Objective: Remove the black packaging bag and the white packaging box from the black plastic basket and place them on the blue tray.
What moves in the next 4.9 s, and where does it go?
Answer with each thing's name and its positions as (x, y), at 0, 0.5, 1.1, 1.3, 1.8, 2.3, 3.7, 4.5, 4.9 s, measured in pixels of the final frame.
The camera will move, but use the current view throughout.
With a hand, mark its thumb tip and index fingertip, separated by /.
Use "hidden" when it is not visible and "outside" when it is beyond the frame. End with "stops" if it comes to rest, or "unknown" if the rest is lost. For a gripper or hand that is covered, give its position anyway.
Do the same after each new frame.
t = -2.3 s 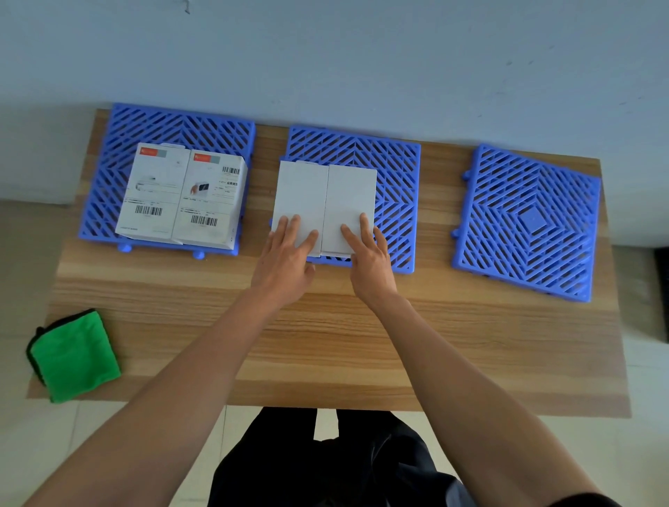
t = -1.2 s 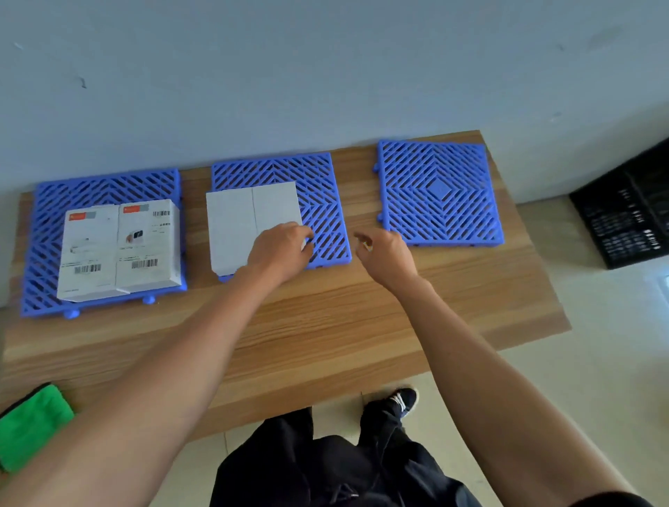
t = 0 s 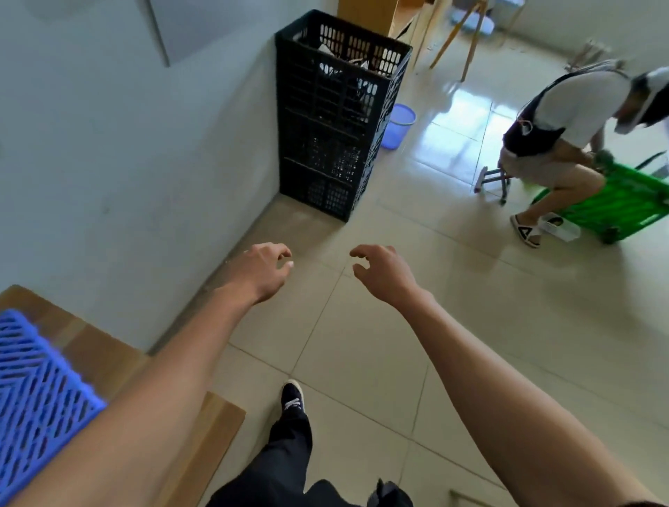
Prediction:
black mailer bag with torn label: hidden (357, 68) (357, 68) (357, 68) (357, 68) (357, 68) (356, 65) (355, 53) (353, 33)
white box with product picture: hidden (382, 81) (382, 81) (382, 81) (382, 81) (382, 81) (379, 78) (382, 56) (383, 36)
left hand: (292, 262)/(289, 255) (365, 173)/(361, 170) (369, 104)/(365, 104) (352, 81)/(350, 81) (356, 41)/(353, 40) (360, 55)/(351, 51) (362, 76)/(355, 64) (357, 64)/(355, 55) (358, 49)/(352, 38)
right hand: (357, 265)/(352, 253) (403, 178)/(400, 170) (403, 103)/(401, 94) (386, 82)/(385, 73) (380, 49)/(382, 43) (374, 60)/(381, 56) (364, 86)/(379, 82) (370, 62)/(381, 63) (372, 47)/(381, 44)

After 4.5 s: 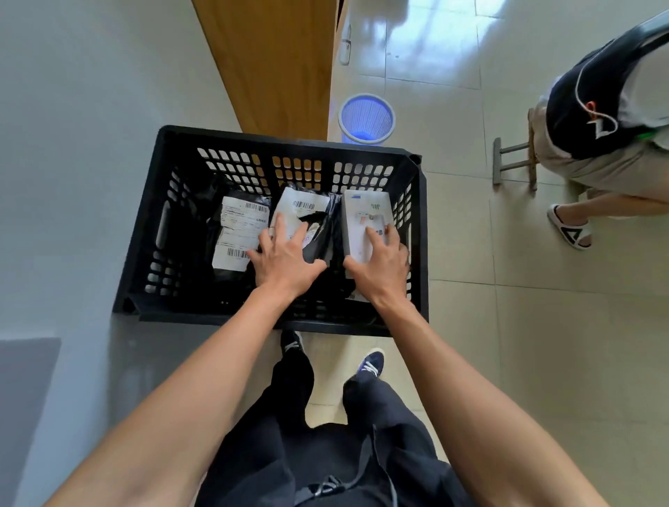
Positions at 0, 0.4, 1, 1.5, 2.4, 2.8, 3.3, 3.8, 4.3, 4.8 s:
black mailer bag with torn label: (303, 225) (289, 231) (189, 348) outside outside outside outside outside outside outside
white box with product picture: (368, 228) (370, 229) (315, 307) outside outside outside outside outside outside outside
left hand: (321, 262)/(304, 224) (323, 279)/(295, 241) (271, 404)/(209, 375) outside outside outside outside outside outside outside
right hand: (348, 258)/(367, 232) (354, 270)/(365, 230) (315, 355)/(311, 289) outside outside outside outside outside outside outside

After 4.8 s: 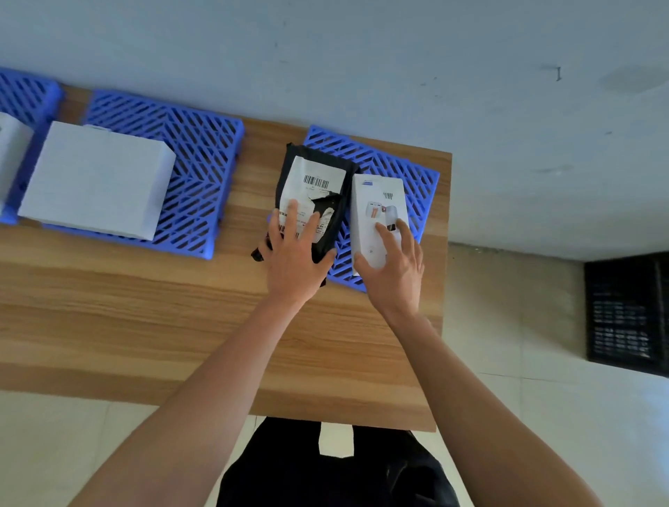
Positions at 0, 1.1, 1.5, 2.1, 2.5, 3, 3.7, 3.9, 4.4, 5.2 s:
black mailer bag with torn label: (310, 206) (318, 213) (311, 214) (333, 215) stops
white box with product picture: (379, 220) (388, 231) (374, 236) (188, 300) outside outside outside outside outside outside
left hand: (334, 250)/(314, 214) (325, 252)/(294, 217) (323, 268)/(306, 244) (181, 356)/(137, 308) outside outside outside outside outside outside
right hand: (358, 255)/(379, 225) (364, 273)/(386, 241) (352, 288)/(374, 249) (181, 370)/(191, 305) outside outside outside outside outside outside

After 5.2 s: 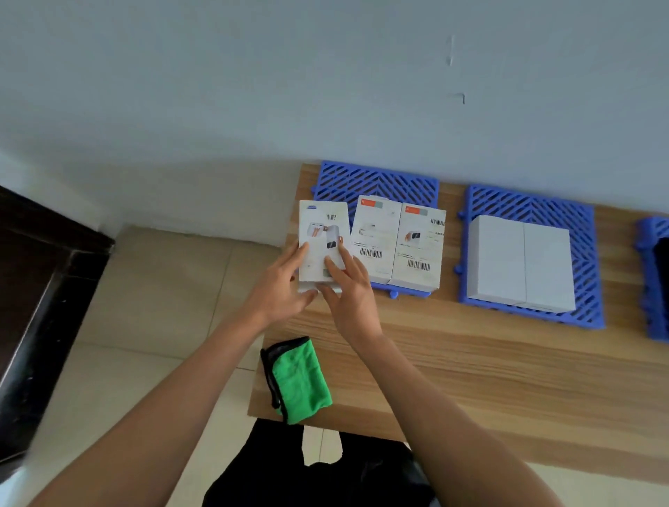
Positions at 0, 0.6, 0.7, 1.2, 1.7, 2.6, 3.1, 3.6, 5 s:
white box with product picture: (323, 240) (328, 232) (330, 231) (331, 228) (330, 227) (330, 228) (327, 227) (327, 227) hidden
left hand: (312, 292)/(306, 242) (304, 271)/(309, 237) (307, 272)/(311, 238) (316, 269)/(316, 232) (327, 271)/(330, 240) (328, 272)/(329, 241) (355, 272)/(353, 252) (493, 362)/(489, 332) outside
right hand: (323, 291)/(328, 265) (336, 276)/(329, 258) (337, 280)/(330, 258) (332, 271)/(337, 248) (340, 216)/(347, 193) (347, 227)/(349, 208) (385, 271)/(399, 253) (542, 407)/(550, 382) outside

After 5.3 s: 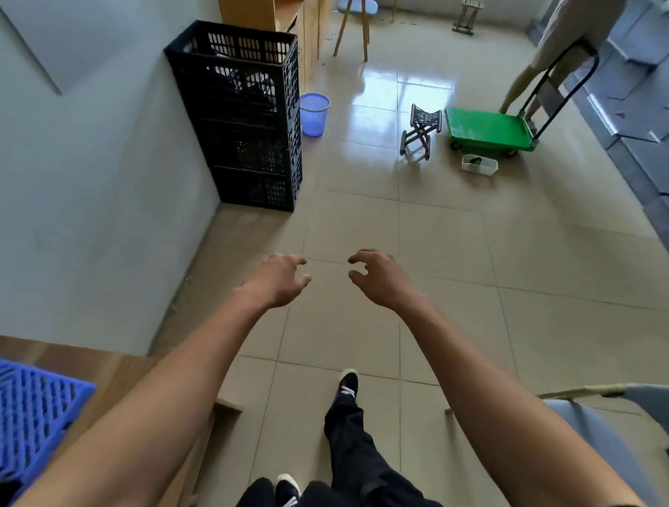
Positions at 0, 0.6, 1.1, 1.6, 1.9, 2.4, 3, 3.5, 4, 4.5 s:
black mailer bag with white label: hidden hidden (257, 76) (257, 76) (257, 76) (257, 76) (257, 76) (256, 76) (257, 74) (252, 50)
plain white box with hang tab: hidden hidden (280, 80) (280, 80) (280, 80) (280, 80) (280, 80) (280, 83) (280, 83) (274, 62)
left hand: (310, 275)/(304, 259) (292, 169)/(285, 166) (254, 103)/(250, 101) (255, 52)/(255, 52) (250, 35)/(249, 36) (249, 54)/(246, 56) (264, 80)/(253, 80) (267, 84)/(258, 76) (265, 84)/(257, 74) (260, 60)/(252, 53)
right hand: (352, 272)/(349, 262) (327, 160)/(324, 148) (283, 96)/(281, 96) (289, 56)/(285, 54) (276, 41)/(273, 38) (263, 54)/(265, 54) (272, 85)/(280, 83) (269, 90)/(280, 85) (267, 94)/(277, 86) (260, 68)/(272, 69)

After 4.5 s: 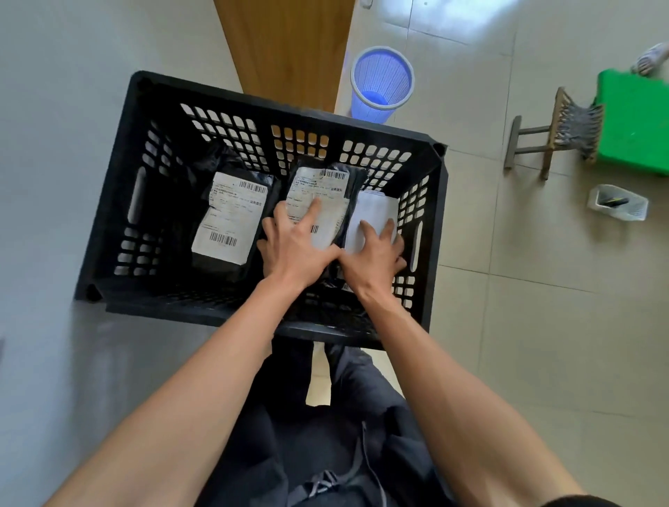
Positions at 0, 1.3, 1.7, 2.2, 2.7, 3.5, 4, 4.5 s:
black mailer bag with white label: (319, 209) outside outside outside outside outside outside outside
plain white box with hang tab: (371, 228) (282, 395) outside outside outside outside outside outside
left hand: (341, 246)/(313, 197) (231, 496)/(102, 494) outside outside outside outside outside outside
right hand: (335, 245)/(360, 224) (275, 437)/(250, 371) outside outside outside outside outside outside

